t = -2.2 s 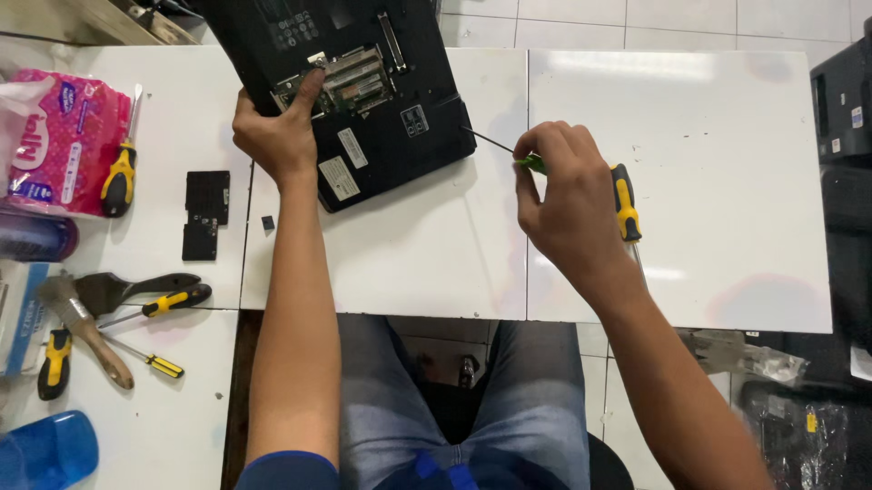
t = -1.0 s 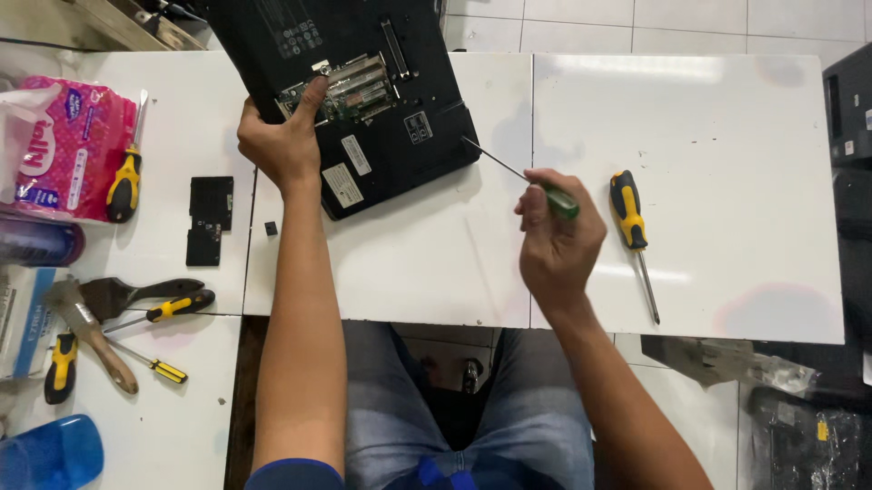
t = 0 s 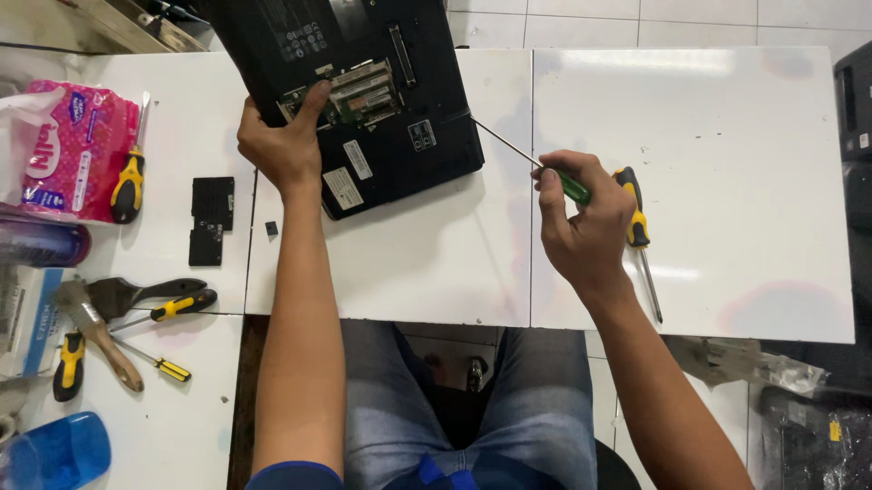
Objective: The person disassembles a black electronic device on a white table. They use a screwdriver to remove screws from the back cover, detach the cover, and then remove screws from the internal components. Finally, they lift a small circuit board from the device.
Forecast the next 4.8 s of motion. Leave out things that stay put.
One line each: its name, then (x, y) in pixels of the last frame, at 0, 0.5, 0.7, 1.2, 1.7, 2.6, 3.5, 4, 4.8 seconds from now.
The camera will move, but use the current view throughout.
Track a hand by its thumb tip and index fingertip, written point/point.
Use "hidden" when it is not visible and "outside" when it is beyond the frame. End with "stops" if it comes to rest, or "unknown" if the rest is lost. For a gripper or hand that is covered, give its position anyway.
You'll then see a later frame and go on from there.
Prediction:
black laptop bottom case: (354, 93) (353, 90) (351, 89) (349, 90) (353, 94) (352, 93) (355, 95) (363, 110) (391, 184)
green-handled screwdriver: (542, 166) (518, 146) (527, 155) (520, 159) (528, 150) (529, 137) (514, 146) (531, 142) (504, 214)
left hand: (325, 82)/(287, 84) (324, 85)/(282, 84) (322, 86)/(283, 88) (319, 85)/(280, 88) (323, 88)/(282, 94) (323, 90)/(284, 95) (325, 89)/(289, 96) (326, 102)/(299, 112) (364, 177)/(331, 199)
right hand: (553, 172)/(546, 164) (513, 147)/(518, 147) (532, 161)/(519, 161) (523, 161)/(560, 209) (536, 154)/(539, 133) (543, 142)/(538, 134) (522, 149)/(519, 149) (538, 158)/(538, 136) (497, 211)/(513, 206)

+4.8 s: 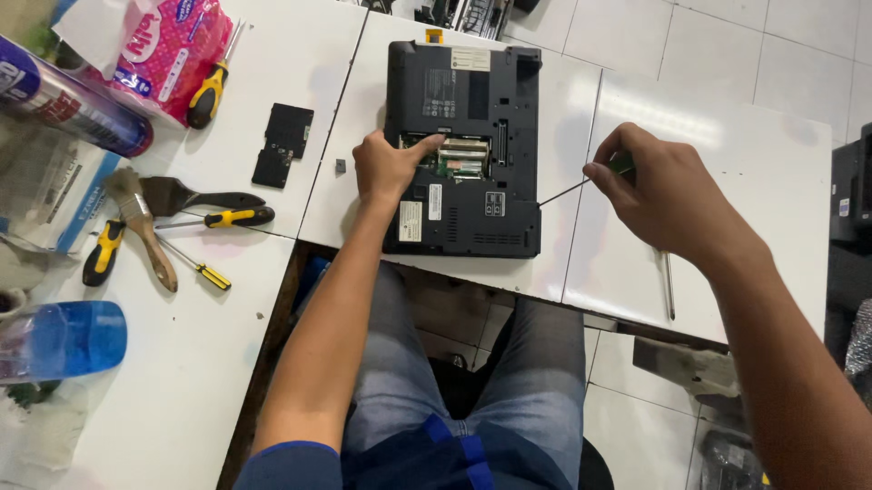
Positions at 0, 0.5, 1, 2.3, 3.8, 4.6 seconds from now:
green-handled screwdriver: (594, 177) (581, 182) (583, 170) (588, 161) (630, 146) (598, 200)
left hand: (443, 136)/(400, 152) (444, 143)/(385, 113) (557, 206)/(578, 186) (577, 194)/(573, 183) (559, 244)/(570, 178) (500, 255)/(530, 188)
right hand: (591, 172)/(602, 172) (579, 180)/(596, 180) (580, 167)/(596, 155) (586, 165)/(595, 112) (664, 119)/(647, 104) (554, 219)/(545, 193)

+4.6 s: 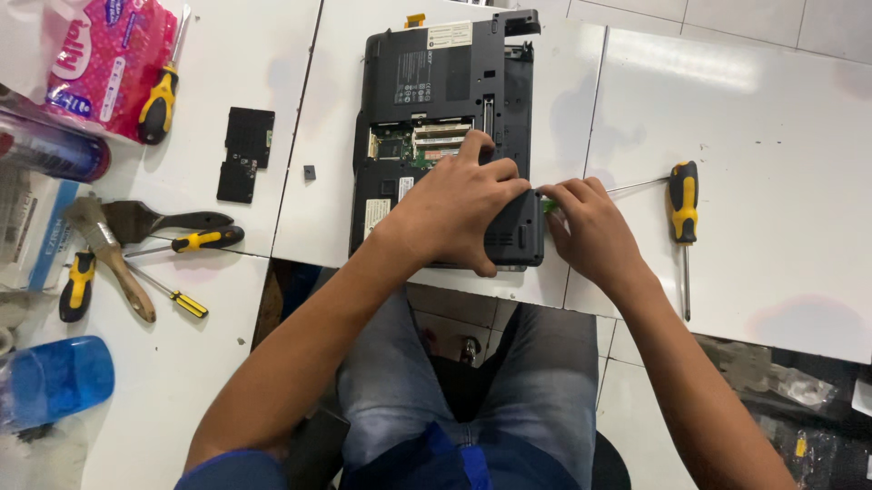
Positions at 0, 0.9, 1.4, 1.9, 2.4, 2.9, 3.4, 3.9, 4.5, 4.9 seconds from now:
black laptop bottom case: (447, 143) (433, 137) (419, 150) (419, 157) (403, 131) (474, 115) (490, 98) (513, 119) (661, 175) (712, 184)
green-handled screwdriver: (599, 193) (590, 202) (584, 201) (584, 201) (584, 201) (584, 201) (621, 169) (702, 180) (867, 230) (827, 231)
yellow and black Phillips screwdriver: (684, 225) (684, 225) (684, 225) (684, 225) (684, 225) (684, 225) (684, 225) (687, 216) (829, 240) (792, 250)
left hand: (487, 268)/(517, 189) (467, 276)/(504, 181) (457, 278)/(500, 203) (455, 279)/(466, 193) (388, 242)/(383, 226) (448, 207)/(433, 191) (461, 188)/(446, 174) (478, 232)/(466, 207) (620, 267)/(592, 231) (692, 257)/(667, 241)
right hand: (551, 215)/(540, 186) (552, 219)/(561, 188) (511, 235)/(494, 208) (487, 244)/(484, 223) (462, 235)/(463, 217) (563, 213)/(544, 201) (580, 190)/(576, 188) (643, 198)/(703, 173) (807, 212)/(807, 226) (748, 223)/(754, 253)

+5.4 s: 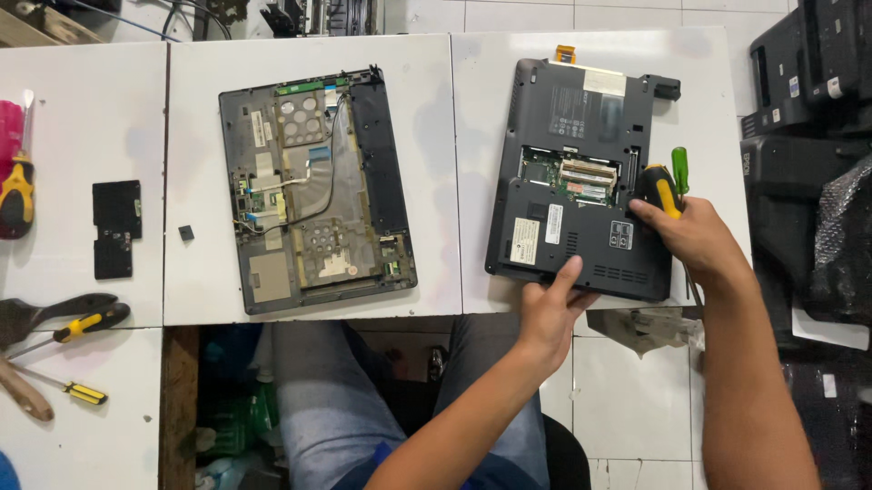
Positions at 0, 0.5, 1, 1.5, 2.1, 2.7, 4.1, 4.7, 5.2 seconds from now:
black laptop bottom case: (578, 177) (575, 177) (575, 177) (575, 177) (572, 166) (559, 166) (561, 177) (557, 180) (564, 181)
green-handled screwdriver: (680, 186) (688, 178) (611, 174) (514, 155) (546, 150) (548, 149) (546, 150) (534, 153) (509, 159)
yellow and black Phillips screwdriver: (670, 208) (676, 201) (604, 189) (516, 179) (536, 176) (534, 175) (537, 180) (528, 182) (508, 187)
left hand: (576, 260)/(576, 254) (598, 345)/(608, 337) (482, 185)/(482, 154) (482, 188)/(486, 153) (510, 181)/(518, 172) (503, 184)/(510, 180) (507, 186)/(513, 187) (496, 188)/(500, 170) (478, 234)/(478, 197)
right hand: (633, 203)/(642, 214) (640, 200)/(672, 219) (583, 190)/(604, 200) (498, 203)/(538, 209) (517, 192)/(541, 193) (515, 195)/(545, 199) (509, 201)/(540, 194) (507, 197)/(537, 194) (486, 204)/(524, 195)

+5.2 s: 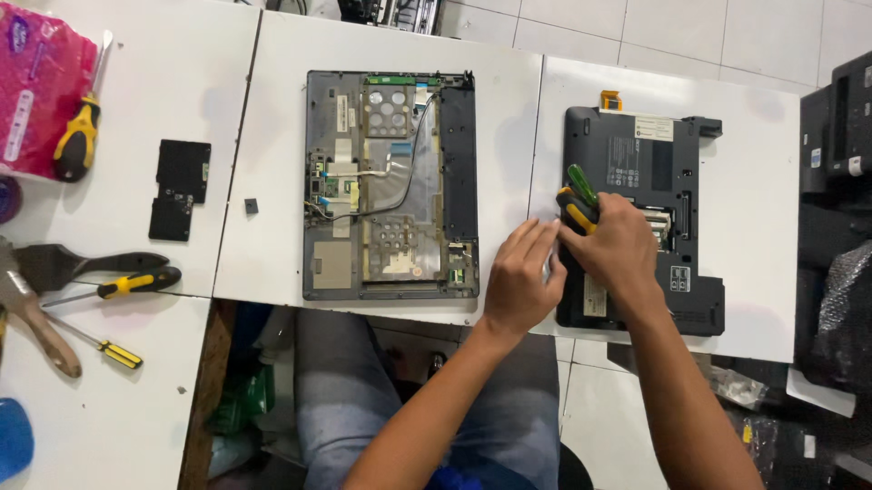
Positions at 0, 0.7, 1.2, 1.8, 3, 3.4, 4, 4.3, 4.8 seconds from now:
green-handled screwdriver: (583, 186) (544, 163) (523, 158) (523, 166) (536, 193) stops
yellow and black Phillips screwdriver: (578, 214) (548, 194) (520, 190) (498, 215) (522, 230) stops
left hand: (552, 257)/(560, 221) (532, 272)/(540, 244) (481, 269)/(468, 225) (456, 235)/(456, 214) (428, 212)/(433, 203) (421, 203)/(427, 186) (399, 215)/(371, 173) (401, 213)/(378, 174) (383, 213)/(378, 179)
right hand: (555, 227)/(593, 225) (543, 213)/(568, 176) (508, 207)/(538, 163) (484, 201)/(493, 171) (635, 425)/(600, 396) (431, 200)/(436, 161) (427, 198)/(427, 168) stops

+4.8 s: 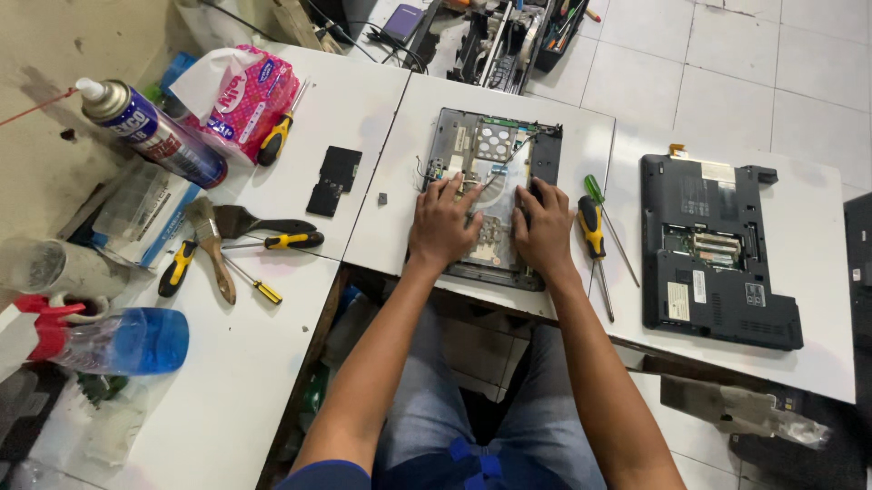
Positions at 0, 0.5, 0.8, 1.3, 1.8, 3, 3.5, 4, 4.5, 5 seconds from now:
black notched cover plate: (334, 181) (334, 181) (334, 181) (334, 181) (334, 181) (334, 181) (334, 181) (334, 181) (335, 172) (288, 162)
left hand: (481, 216)/(480, 190) (478, 216)/(479, 190) (476, 214)/(471, 187) (474, 215)/(470, 187) (474, 214)/(471, 187) (473, 214)/(469, 188) (473, 213)/(470, 187) (472, 213)/(465, 185) (365, 200)/(355, 181) (305, 199)/(306, 175)
right hand: (516, 211)/(517, 189) (515, 212)/(517, 189) (517, 211)/(520, 188) (515, 212)/(518, 190) (516, 211)/(519, 189) (516, 210)/(518, 189) (516, 210)/(518, 189) (516, 211)/(519, 190) (386, 224)/(376, 194) (315, 205)/(305, 175)

